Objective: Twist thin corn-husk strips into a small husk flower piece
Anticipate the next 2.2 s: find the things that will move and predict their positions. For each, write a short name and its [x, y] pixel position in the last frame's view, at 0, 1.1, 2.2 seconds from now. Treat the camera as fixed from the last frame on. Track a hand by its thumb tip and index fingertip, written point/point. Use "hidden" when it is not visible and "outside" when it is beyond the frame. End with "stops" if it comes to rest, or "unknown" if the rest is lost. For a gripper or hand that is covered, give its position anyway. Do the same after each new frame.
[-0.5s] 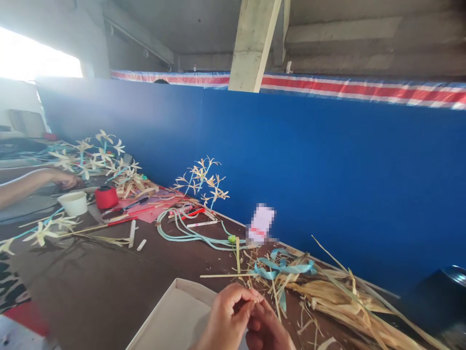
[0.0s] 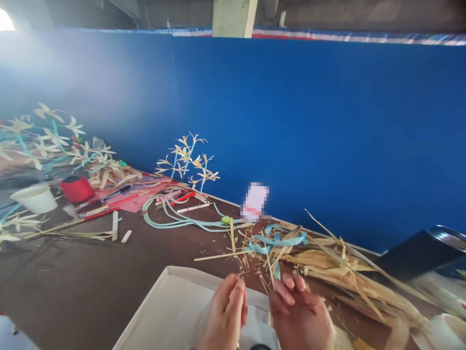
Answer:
left hand: [243, 279]/[244, 304] [255, 243]/[257, 248] [245, 229]/[250, 230]
right hand: [306, 282]/[303, 293] [311, 282]/[300, 291] [301, 282]/[306, 281]

